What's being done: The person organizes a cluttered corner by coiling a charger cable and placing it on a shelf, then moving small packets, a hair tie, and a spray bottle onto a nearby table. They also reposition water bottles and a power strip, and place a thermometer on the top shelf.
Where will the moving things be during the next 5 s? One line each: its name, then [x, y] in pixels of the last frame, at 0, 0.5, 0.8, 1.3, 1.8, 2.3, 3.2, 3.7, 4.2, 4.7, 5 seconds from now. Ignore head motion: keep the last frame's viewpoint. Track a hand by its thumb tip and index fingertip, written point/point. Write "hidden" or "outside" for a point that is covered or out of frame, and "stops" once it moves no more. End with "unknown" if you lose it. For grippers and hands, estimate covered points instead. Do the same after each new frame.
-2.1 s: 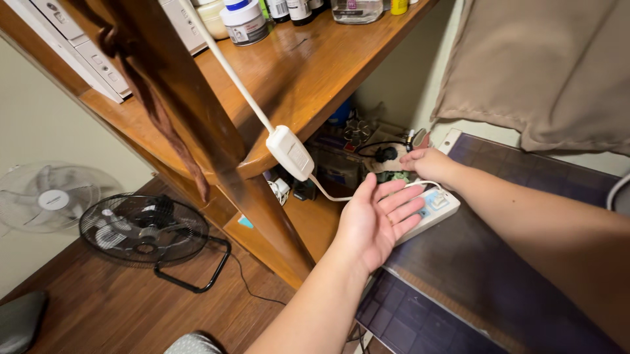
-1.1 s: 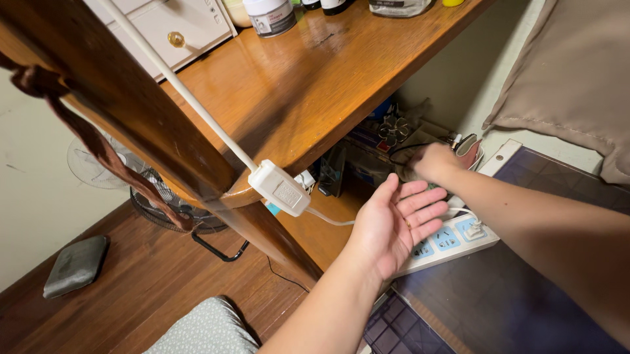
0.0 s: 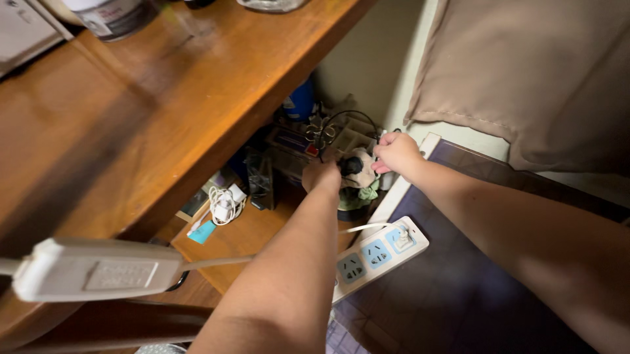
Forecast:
black cable: [345, 112] [346, 141] [354, 144] [359, 147] [368, 157] hidden hidden hidden hidden hidden hidden
white power strip with blue sockets: [376, 256] [376, 256] [376, 256] [376, 256] [376, 256] [376, 256] [369, 268] [373, 290] [386, 299] [382, 303] [378, 315]
left hand: [327, 161]/[328, 165] [315, 178]/[313, 183] [323, 180]/[320, 185] [328, 170]/[320, 170] [323, 164]/[320, 171] [352, 147]/[366, 162] [346, 331]/[322, 298] outside/[321, 316] outside/[339, 322] outside/[334, 323] outside/[322, 348]
right hand: [377, 150]/[376, 151] [383, 146]/[383, 149] [383, 158]/[384, 160] [389, 168]/[386, 167] [387, 129]/[381, 141] [469, 140]/[424, 151] [483, 330]/[464, 326] outside outside outside outside

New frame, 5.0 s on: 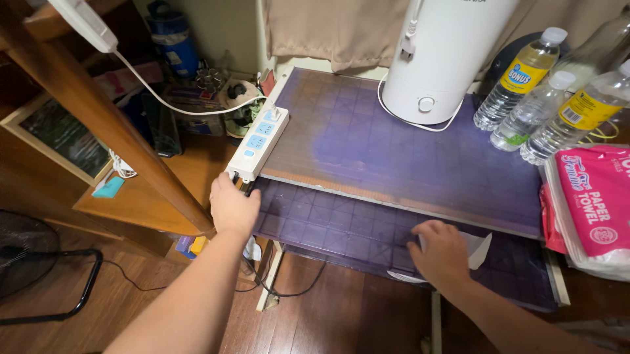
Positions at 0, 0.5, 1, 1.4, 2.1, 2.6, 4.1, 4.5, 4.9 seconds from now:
white paper tissue: [474, 249] [439, 242] [415, 240] [268, 258] [158, 280] [193, 268] [230, 253] [230, 253] hidden
left hand: [257, 192]/[227, 175] [266, 245]/[259, 241] [257, 255]/[249, 251] [196, 276]/[200, 278] [117, 289]/[140, 289] [153, 270]/[170, 272] [162, 267]/[175, 268] [120, 267]/[139, 268] [29, 254]/[73, 249]
right hand: [410, 244]/[414, 233] [431, 256]/[456, 229] [420, 260]/[427, 242] [275, 272]/[276, 255] [172, 294]/[180, 275] [199, 280]/[211, 264] [183, 270]/[186, 260] [148, 281]/[155, 265] [103, 259]/[109, 254]

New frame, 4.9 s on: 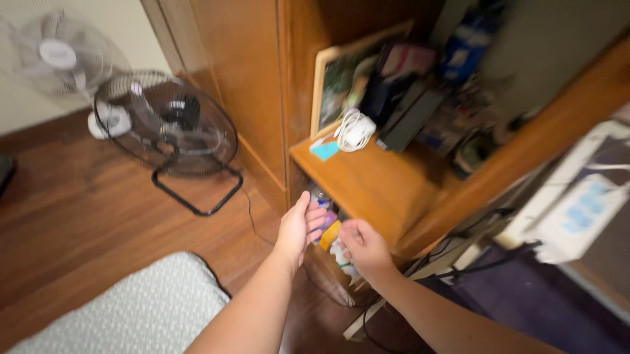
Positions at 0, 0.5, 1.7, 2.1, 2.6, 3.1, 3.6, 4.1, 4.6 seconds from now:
left hand: [305, 194]/[320, 204] [356, 122]/[370, 139] outside outside unknown
right hand: [344, 232]/[344, 228] [413, 210]/[412, 240] outside outside unknown

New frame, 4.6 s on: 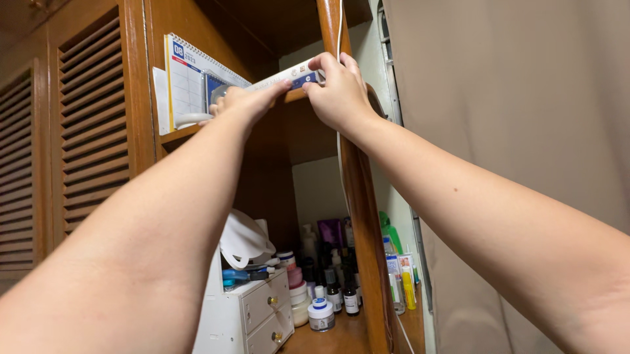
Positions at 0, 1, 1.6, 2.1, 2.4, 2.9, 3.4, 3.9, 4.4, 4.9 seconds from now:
left hand: [289, 88]/[252, 104] [275, 92]/[243, 104] [288, 80]/[246, 77] [419, 145]/[377, 130] [514, 188]/[467, 169] [585, 242]/[548, 230] [603, 276]/[582, 275] [597, 291]/[580, 291] [607, 299]/[587, 300] [601, 314]/[585, 314]
right hand: [306, 87]/[313, 70] [317, 88]/[320, 71] [343, 113]/[351, 80] [472, 176]/[469, 145] [566, 206]/[558, 175] outside outside outside outside outside

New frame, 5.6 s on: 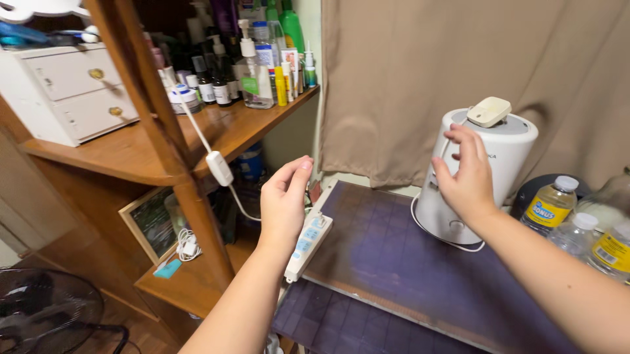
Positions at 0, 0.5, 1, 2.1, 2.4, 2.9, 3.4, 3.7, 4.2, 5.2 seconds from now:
left hand: [307, 165]/[313, 162] [258, 145]/[271, 140] [264, 122]/[274, 118] [280, 150]/[298, 148] [237, 172]/[267, 168] outside/[48, 255] outside outside outside outside
right hand: [436, 160]/[449, 133] [377, 162]/[387, 135] [336, 179]/[346, 155] [311, 200]/[321, 176] [288, 246]/[303, 214] outside outside outside outside outside/[126, 346]

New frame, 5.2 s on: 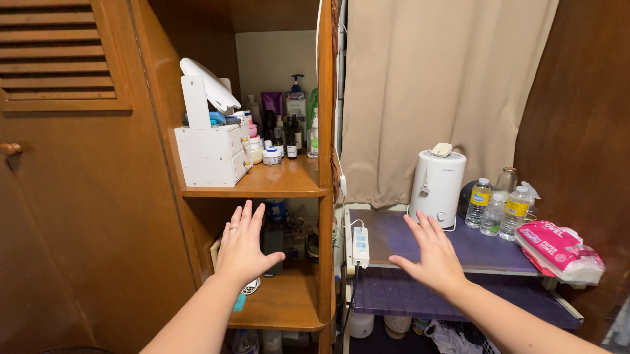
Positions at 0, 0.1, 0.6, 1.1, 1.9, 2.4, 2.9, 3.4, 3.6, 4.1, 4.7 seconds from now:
left hand: [281, 258]/[260, 203] [281, 260]/[260, 202] [286, 261]/[260, 195] [241, 197]/[233, 207] [188, 237]/[237, 236] [187, 237]/[235, 235] unknown
right hand: [393, 259]/[407, 215] [388, 264]/[404, 212] [391, 273]/[405, 213] [416, 218]/[432, 207] unknown

